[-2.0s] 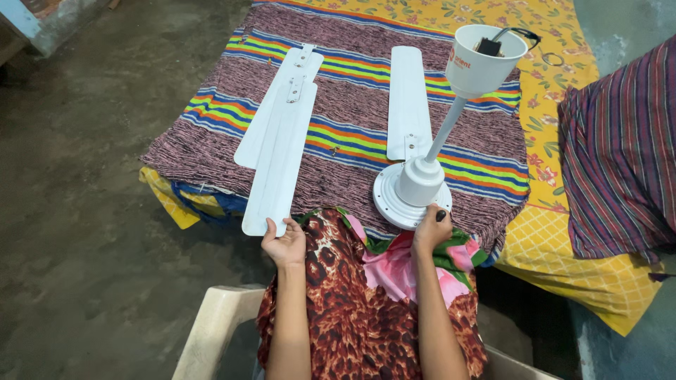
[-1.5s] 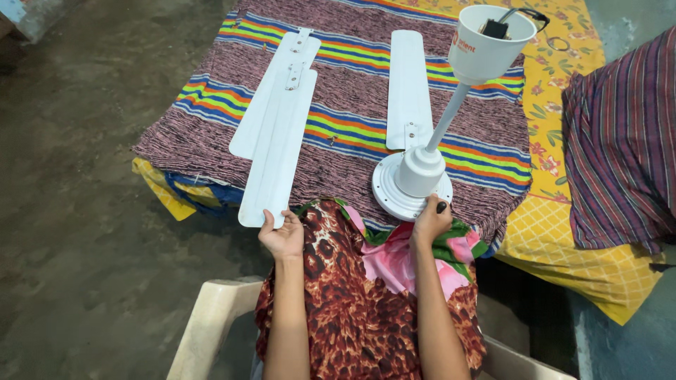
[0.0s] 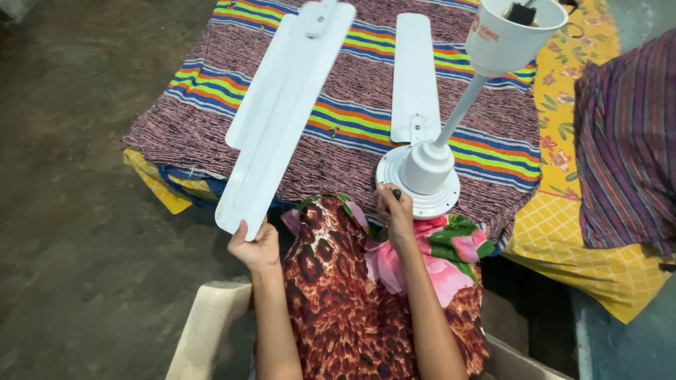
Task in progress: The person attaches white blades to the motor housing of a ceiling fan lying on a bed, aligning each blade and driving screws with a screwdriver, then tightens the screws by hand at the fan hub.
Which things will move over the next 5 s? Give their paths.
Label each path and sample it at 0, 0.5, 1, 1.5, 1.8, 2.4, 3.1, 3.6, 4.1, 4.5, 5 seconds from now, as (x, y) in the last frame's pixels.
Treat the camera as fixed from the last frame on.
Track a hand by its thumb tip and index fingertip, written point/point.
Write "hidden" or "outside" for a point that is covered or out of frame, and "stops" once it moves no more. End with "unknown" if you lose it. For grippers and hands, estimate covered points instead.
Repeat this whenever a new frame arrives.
white fan blade: (287, 116) (320, 158) (322, 175) (308, 196) (295, 211) (230, 219) (225, 221) (217, 223) (238, 218) (248, 224) (224, 213)
black-handled screwdriver: (396, 195) (376, 197) (382, 188) (385, 191) (377, 199) (401, 191) (389, 208) (378, 205) (379, 200) (422, 194) (397, 205)
left hand: (243, 222)/(238, 205) (248, 234)/(246, 228) (259, 238)/(257, 239) (291, 229)/(284, 210) (334, 215)/(328, 201) (236, 237)/(222, 225) (231, 219)/(227, 211) (249, 218)/(244, 207) (287, 214)/(271, 203) (280, 219)/(266, 213) (277, 215)/(262, 207)
right hand: (382, 187)/(379, 197) (365, 190)/(357, 195) (373, 175)/(374, 184) (365, 187)/(374, 194) (353, 196)/(362, 202) (388, 178)/(389, 178) (371, 207)/(372, 202) (366, 200)/(366, 196) (364, 192)/(361, 195) (414, 179)/(398, 186) (385, 216)/(392, 195)

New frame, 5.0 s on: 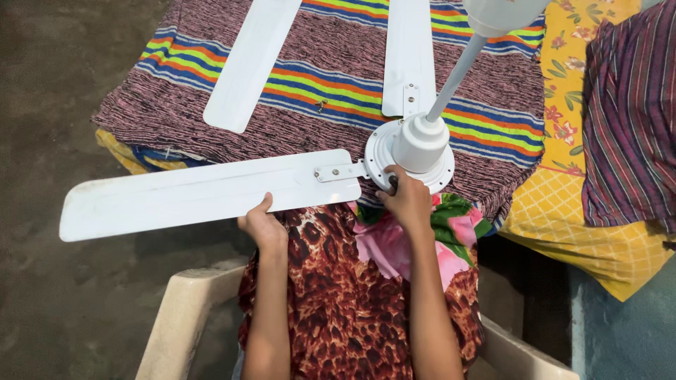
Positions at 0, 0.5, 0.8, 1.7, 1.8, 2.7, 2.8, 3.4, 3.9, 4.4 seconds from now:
white fan blade: (213, 194) (214, 201) (228, 194) (236, 191) (228, 193) (229, 198) (230, 204) (235, 205) (243, 207) (236, 217)
black-handled screwdriver: (392, 183) (386, 177) (387, 174) (397, 170) (398, 169) (386, 168) (385, 169) (383, 171) (397, 178) (451, 166)
left hand: (268, 195)/(252, 187) (246, 197)/(236, 195) (250, 194)/(241, 188) (253, 192)/(244, 185) (255, 193)/(244, 186) (267, 198)/(256, 191) (269, 203)/(258, 196) (303, 225)/(276, 231) (373, 193)/(363, 159) (378, 194)/(365, 163)
right hand: (379, 195)/(387, 173) (383, 187)/(387, 172) (378, 183)/(385, 180) (376, 176)/(385, 178) (377, 175)/(386, 178) (371, 166)/(382, 174) (370, 165)/(383, 173) (371, 169)/(383, 172) (375, 176)/(394, 186) (409, 173)/(443, 142)

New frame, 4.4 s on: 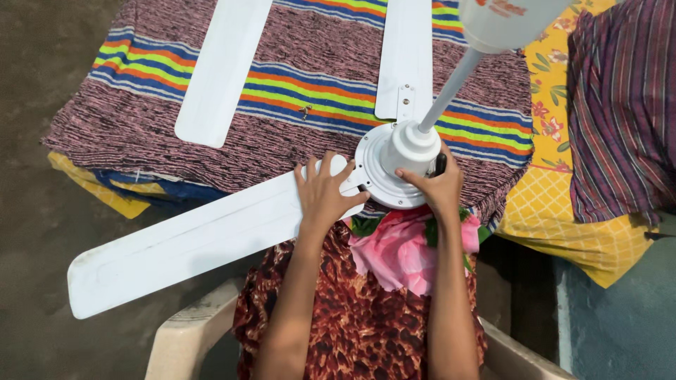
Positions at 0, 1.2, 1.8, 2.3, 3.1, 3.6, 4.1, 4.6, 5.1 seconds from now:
black-handled screwdriver: (439, 165) (437, 169) (446, 174) (322, 131) (301, 117) (316, 115) (304, 124) (306, 129) (310, 129)
right hand: (398, 173)/(430, 139) (396, 172)/(424, 145) (408, 167)/(439, 148) (319, 136)/(322, 131) (314, 124)/(299, 118) (325, 111)/(324, 111) (311, 116)/(310, 111) (313, 124)/(311, 118) (321, 124)/(318, 116)

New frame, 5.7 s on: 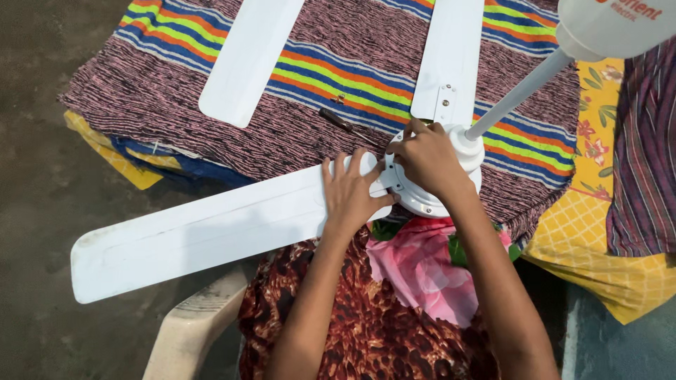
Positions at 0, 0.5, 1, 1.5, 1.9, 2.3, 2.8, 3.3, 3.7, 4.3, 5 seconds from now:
right hand: (399, 159)/(393, 156) (398, 161)/(389, 161) (401, 160)/(396, 163) (399, 161)/(398, 164) (399, 164)/(398, 163) (403, 167)/(399, 167) (397, 154)/(409, 153) (403, 171)/(401, 165) (399, 164)/(391, 166) stops

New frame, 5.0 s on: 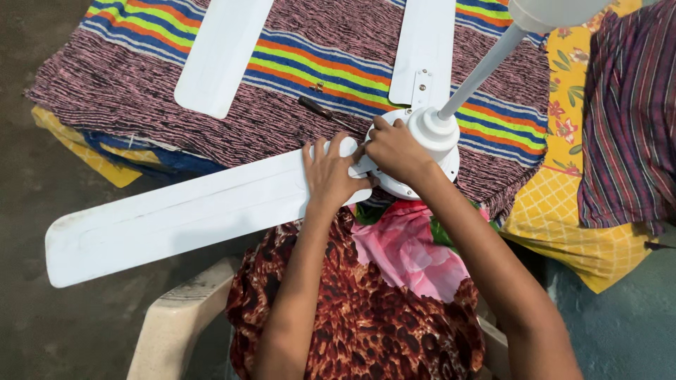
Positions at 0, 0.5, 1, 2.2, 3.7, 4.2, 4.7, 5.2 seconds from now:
left hand: (375, 184)/(360, 158) (372, 185)/(355, 165) (370, 183)/(354, 162) (371, 182)/(357, 160) (372, 182)/(359, 156) (373, 181)/(362, 150) (361, 168)/(363, 143) (376, 182)/(358, 145)
right hand: (379, 156)/(375, 153) (372, 155)/(371, 155) (370, 150)/(370, 151) (378, 149)/(367, 152) (370, 158)/(373, 151) (373, 166)/(365, 156) (365, 163)/(374, 173) (363, 183)/(349, 188)

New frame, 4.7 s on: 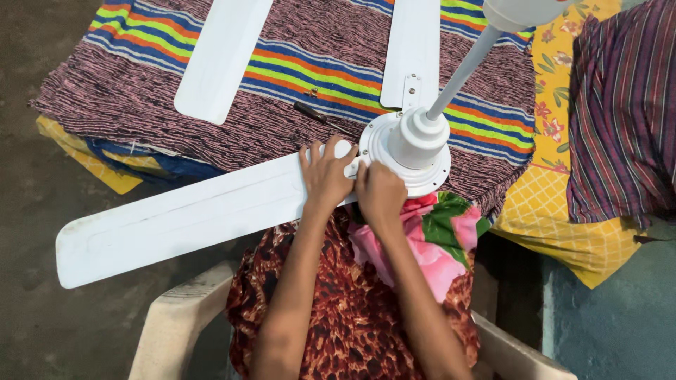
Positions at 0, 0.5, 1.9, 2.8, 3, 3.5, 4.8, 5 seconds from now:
left hand: (357, 171)/(358, 147) (371, 184)/(353, 149) (357, 157)/(337, 134) (358, 154)/(342, 136) (359, 154)/(342, 136) (349, 154)/(343, 137) (353, 159)/(345, 136) (361, 157)/(343, 137)
right hand: (360, 167)/(370, 176) (359, 186)/(346, 192) (351, 187)/(341, 191) (366, 145)/(367, 143) (366, 149)/(370, 150) (363, 152)/(365, 149) (366, 150)/(371, 152) (368, 147)/(363, 144)

